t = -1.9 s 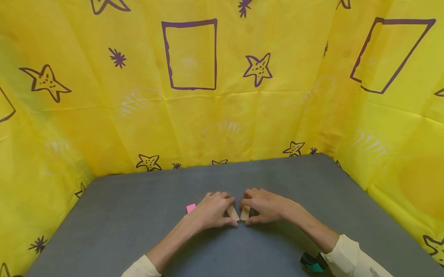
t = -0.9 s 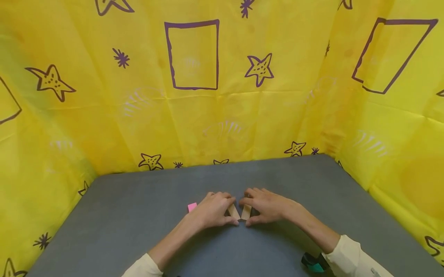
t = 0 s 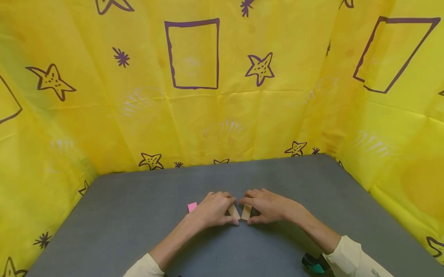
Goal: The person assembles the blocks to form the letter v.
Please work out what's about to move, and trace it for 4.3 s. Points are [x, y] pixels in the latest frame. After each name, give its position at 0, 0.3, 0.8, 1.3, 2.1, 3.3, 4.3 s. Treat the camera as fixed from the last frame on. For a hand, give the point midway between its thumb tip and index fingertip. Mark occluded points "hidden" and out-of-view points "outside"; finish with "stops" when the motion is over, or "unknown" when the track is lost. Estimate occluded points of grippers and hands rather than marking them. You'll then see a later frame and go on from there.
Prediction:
left hand: [235, 214] [236, 214] [236, 213] [235, 214] [235, 215] [234, 232] [237, 235]
right hand: [241, 216] [241, 215] [240, 216] [240, 214] [239, 214] [249, 207] [257, 211]

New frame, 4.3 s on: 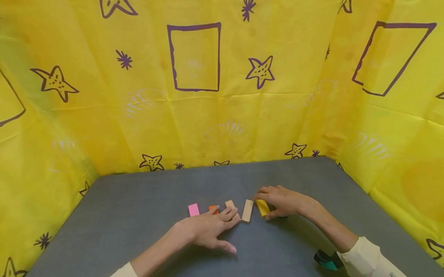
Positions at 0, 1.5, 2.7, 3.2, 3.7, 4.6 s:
yellow block: [263, 207] [255, 189] [250, 194] stops
right hand: [257, 212] [250, 193] [248, 196] [248, 197] [248, 197] [253, 194]

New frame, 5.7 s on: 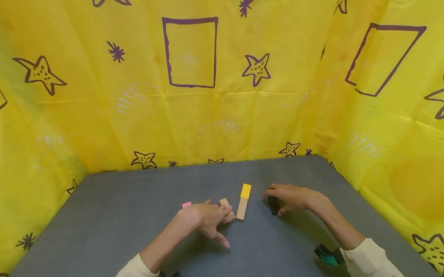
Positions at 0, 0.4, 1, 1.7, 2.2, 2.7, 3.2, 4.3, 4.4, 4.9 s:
dark brown block: [274, 205] [274, 206] [273, 205] [264, 190] [255, 181] [249, 177] stops
right hand: [269, 210] [269, 212] [267, 210] [259, 195] [250, 186] [245, 181] [245, 178] [244, 181] stops

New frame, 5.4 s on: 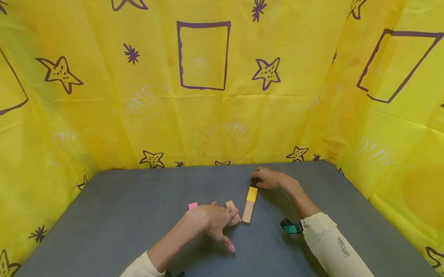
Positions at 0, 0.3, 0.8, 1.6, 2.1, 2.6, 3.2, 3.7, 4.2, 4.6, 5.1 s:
right hand: [251, 183] [250, 183] [252, 183] [253, 184] [259, 190] [260, 198] stops

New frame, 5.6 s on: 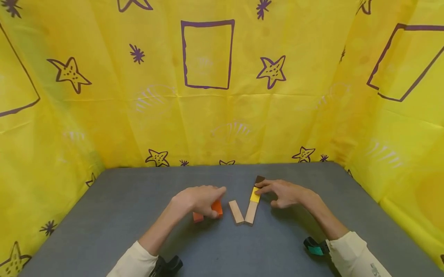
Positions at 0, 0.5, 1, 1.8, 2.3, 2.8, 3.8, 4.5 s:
orange block: [217, 208] [225, 191] [230, 188] [229, 193] stops
left hand: [218, 210] [225, 193] [228, 191] [228, 197] stops

